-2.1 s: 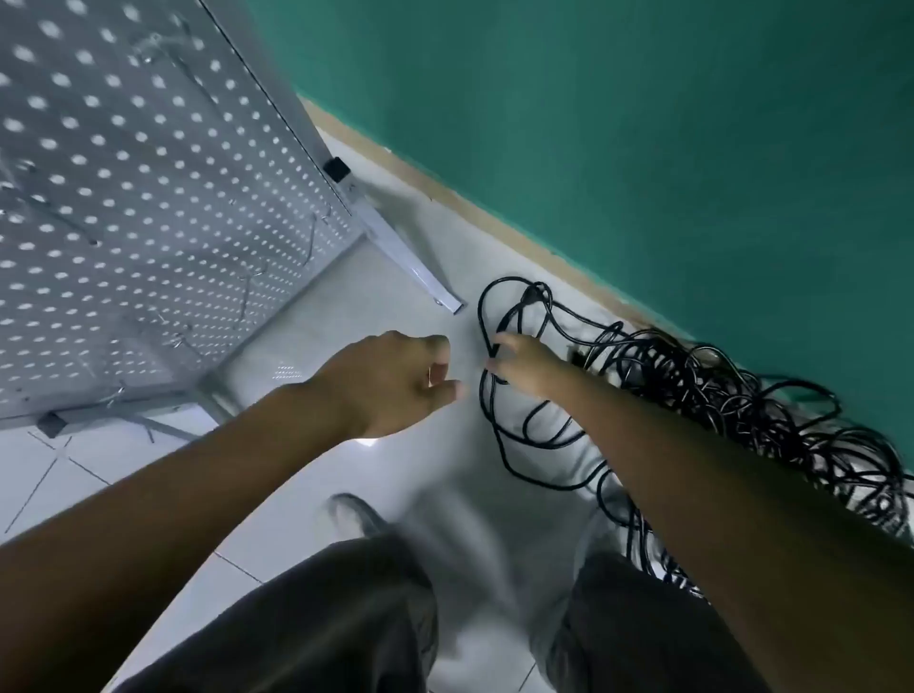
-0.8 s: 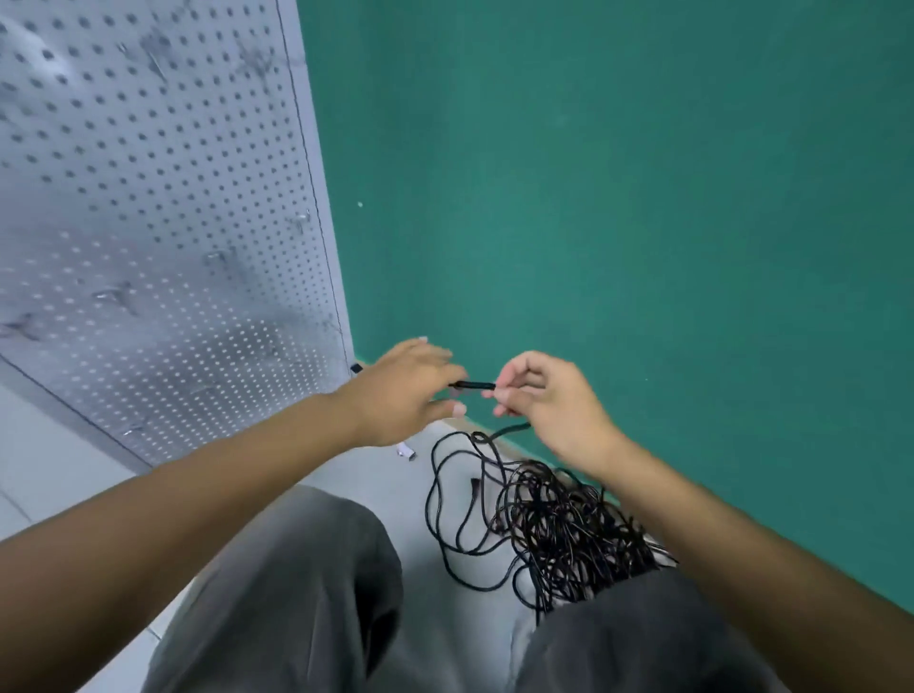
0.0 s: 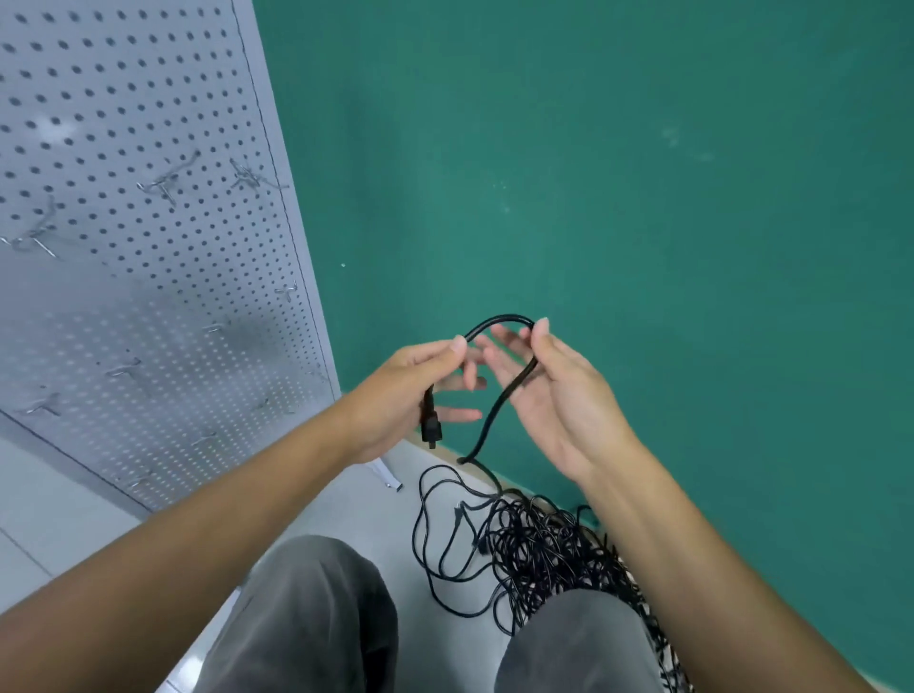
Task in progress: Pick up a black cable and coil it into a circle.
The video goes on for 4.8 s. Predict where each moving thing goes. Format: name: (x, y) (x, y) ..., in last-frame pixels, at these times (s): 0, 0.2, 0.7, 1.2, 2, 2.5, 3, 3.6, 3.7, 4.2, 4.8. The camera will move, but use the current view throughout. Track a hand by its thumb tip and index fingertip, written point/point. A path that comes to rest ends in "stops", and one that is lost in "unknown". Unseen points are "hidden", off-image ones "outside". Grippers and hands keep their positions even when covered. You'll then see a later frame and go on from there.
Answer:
black power cable: (500, 372) (519, 343) (469, 424) (400, 357) (448, 420) (439, 413) (477, 392) (508, 401) (511, 406) (491, 423) (636, 336)
left hand: (469, 341)/(468, 389) (487, 310)/(466, 360) (456, 349)/(472, 416) (383, 259)/(393, 298) (450, 375)/(453, 417) (462, 378)/(437, 411) (505, 385)/(496, 422) (515, 334)/(532, 400) (522, 342)/(545, 408) (498, 356)/(521, 411) (795, 221)/(757, 271)
right hand: (532, 323)/(515, 336) (540, 272)/(529, 287) (540, 399)/(471, 400) (431, 428)/(413, 474) (471, 411)/(467, 393) (520, 474)/(517, 489) (563, 404)/(555, 410) (577, 342)/(572, 353) (577, 345)/(579, 357) (537, 342)/(540, 349) outside/(704, 14)

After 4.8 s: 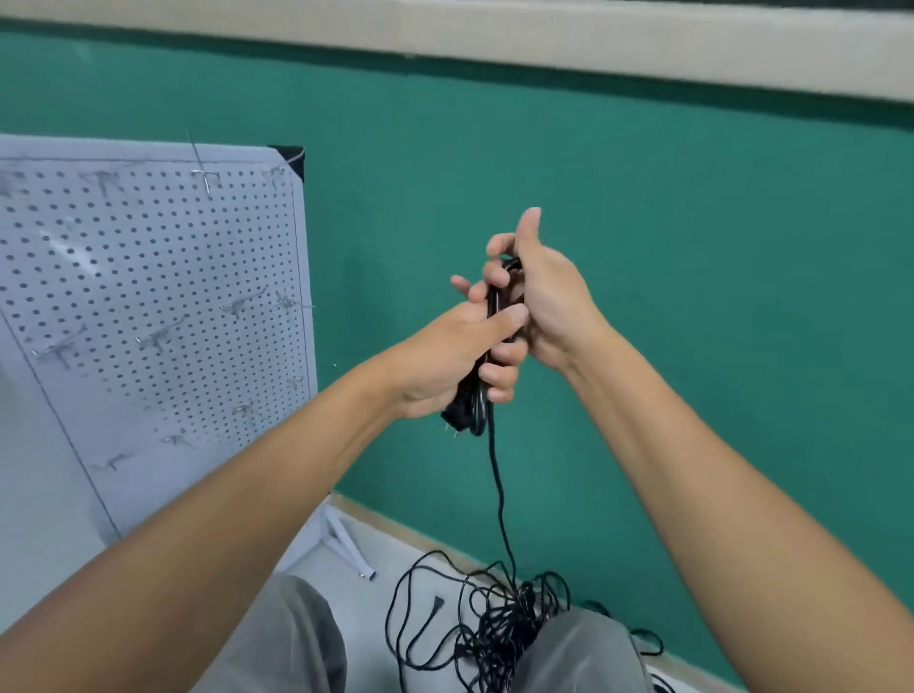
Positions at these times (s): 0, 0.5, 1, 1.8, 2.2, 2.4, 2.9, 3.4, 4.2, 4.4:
black power cable: (486, 350) (522, 182) (402, 355) (333, 414) (328, 512) (312, 554) (265, 566) (304, 592) (330, 583) (313, 570)
left hand: (521, 311)/(507, 324) (569, 143)/(544, 201) (410, 302)/(409, 352) (323, 351)/(343, 414) (363, 484)/(373, 535) (353, 548)/(344, 581) (265, 552)/(284, 577) (330, 581)/(356, 580) (354, 567)/(365, 596) (326, 550)/(330, 590)
right hand: (528, 211)/(490, 259) outside/(518, 20) (487, 369)/(418, 429) (427, 429)/(437, 475) (335, 474)/(355, 525) (309, 521)/(356, 495) (358, 575)/(350, 594) (353, 542)/(345, 569) (362, 522)/(364, 512) (378, 588)/(339, 619)

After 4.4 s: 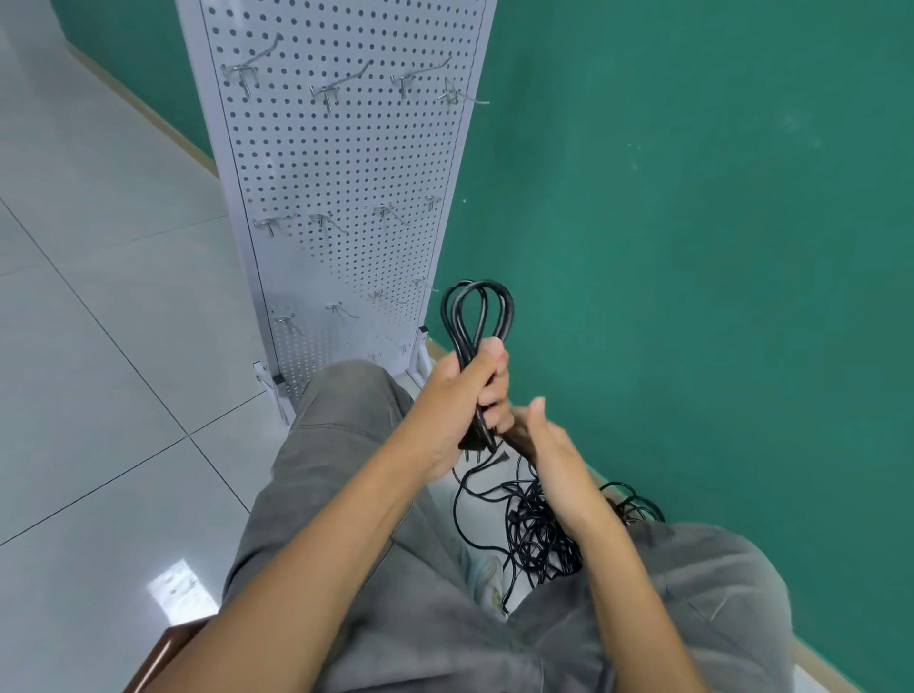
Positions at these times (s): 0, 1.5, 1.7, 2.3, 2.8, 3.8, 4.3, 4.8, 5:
black power cable: (476, 357) (468, 377) (473, 381) (519, 408) (519, 402) (496, 363) (514, 330) (522, 330) (540, 331)
left hand: (501, 338)/(499, 376) (488, 353)/(496, 394) (497, 372)/(502, 409) (549, 414)/(503, 442) (543, 406)/(500, 443) (527, 371)/(550, 366) (542, 339)/(553, 363) (564, 323)/(557, 346) (580, 325)/(573, 345)
right hand: (531, 396)/(483, 412) (533, 424)/(523, 442) (564, 412)/(558, 430) (550, 351)/(555, 365) (593, 340)/(535, 358) (536, 380)/(517, 388) (523, 382)/(526, 354) (557, 487)/(559, 490) (576, 471)/(583, 478)

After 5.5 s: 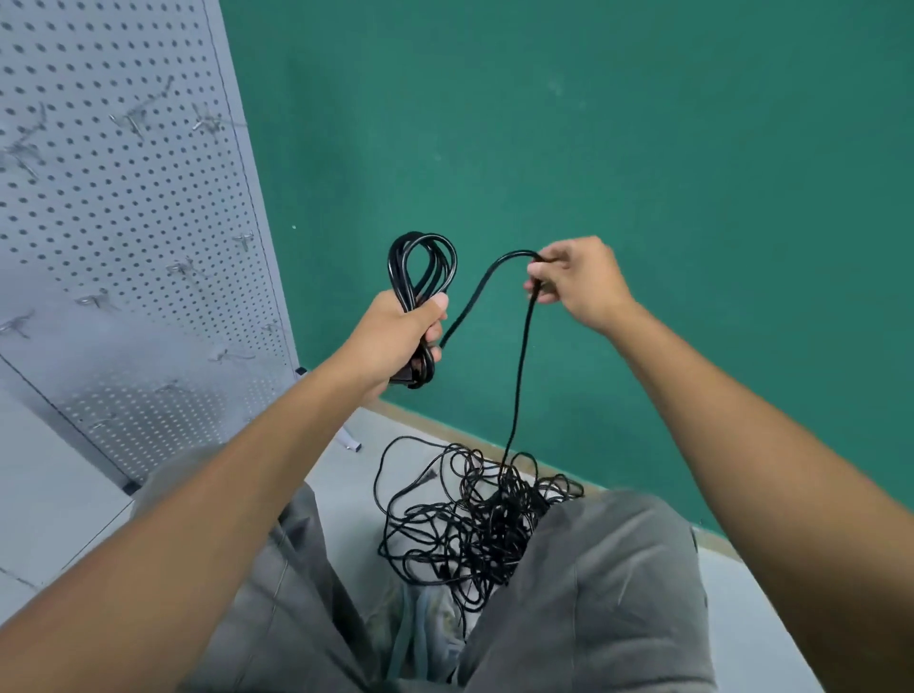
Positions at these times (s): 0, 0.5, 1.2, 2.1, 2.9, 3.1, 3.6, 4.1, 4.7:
black power cable: (421, 307) (411, 138) (285, 62) (165, 351) (297, 427) (314, 443) (356, 479) (355, 474) (372, 487)
left hand: (443, 298)/(438, 318) (441, 114)/(438, 150) outside/(313, 54) (173, 306)/(185, 328) (292, 396)/(310, 469) (370, 456)/(340, 484) (380, 462)/(370, 509) (384, 464)/(413, 507) (416, 510)/(400, 465)
right hand: (536, 269)/(536, 271) (573, 27)/(567, 34) outside (306, 479)/(315, 492) (315, 432)/(379, 414) (337, 424)/(384, 410) (369, 396)/(412, 399) (385, 369)/(355, 378) (358, 415)/(367, 432)

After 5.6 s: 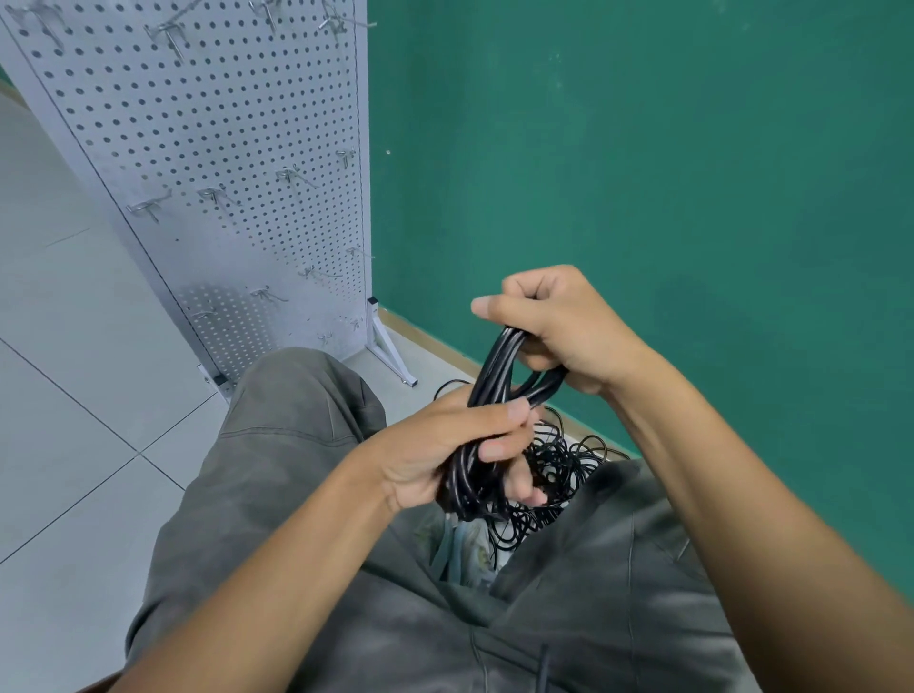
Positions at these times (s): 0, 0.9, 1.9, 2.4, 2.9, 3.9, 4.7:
black power cable: (493, 414) (454, 363) (394, 356) (443, 382) (429, 370) (444, 377) (330, 332)
left hand: (545, 417)/(540, 435) (464, 335)/(472, 375) (412, 318)/(422, 369) (495, 374)/(473, 416) (463, 370)/(441, 400) (486, 388)/(496, 406) (351, 301)/(348, 338)
right hand: (472, 306)/(541, 315) (509, 277)/(444, 311) (456, 370)/(427, 369) (443, 362)/(500, 340) (502, 380)/(505, 385) (478, 310)/(475, 314) (470, 446)/(467, 469)

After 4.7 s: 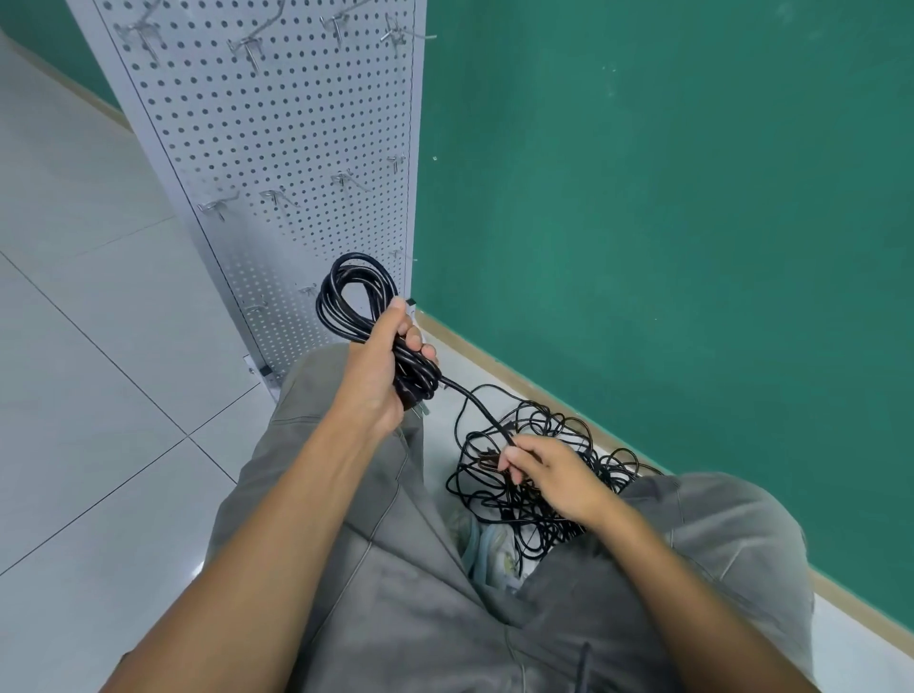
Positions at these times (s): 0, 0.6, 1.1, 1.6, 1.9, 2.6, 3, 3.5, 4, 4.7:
black power cable: (380, 329) (423, 341) (465, 365) (434, 347) (462, 363) (466, 366) (451, 358) (372, 324) (398, 330) (449, 356)
left hand: (403, 300)/(399, 335) (453, 323)/(464, 380) (506, 355)/(496, 395) (475, 334)/(459, 370) (505, 357)/(505, 382) (499, 378)/(503, 395) (490, 346)/(485, 383) (377, 288)/(392, 317) (427, 306)/(434, 342) (491, 355)/(475, 381)
right hand: (507, 449)/(503, 471) (475, 382)/(478, 412) (483, 357)/(516, 351) (518, 408)/(517, 413) (518, 347)/(513, 359) (509, 324)/(500, 296) (497, 331)/(486, 314) (494, 440)/(485, 441) (507, 380)/(488, 377) (498, 339)/(506, 351)

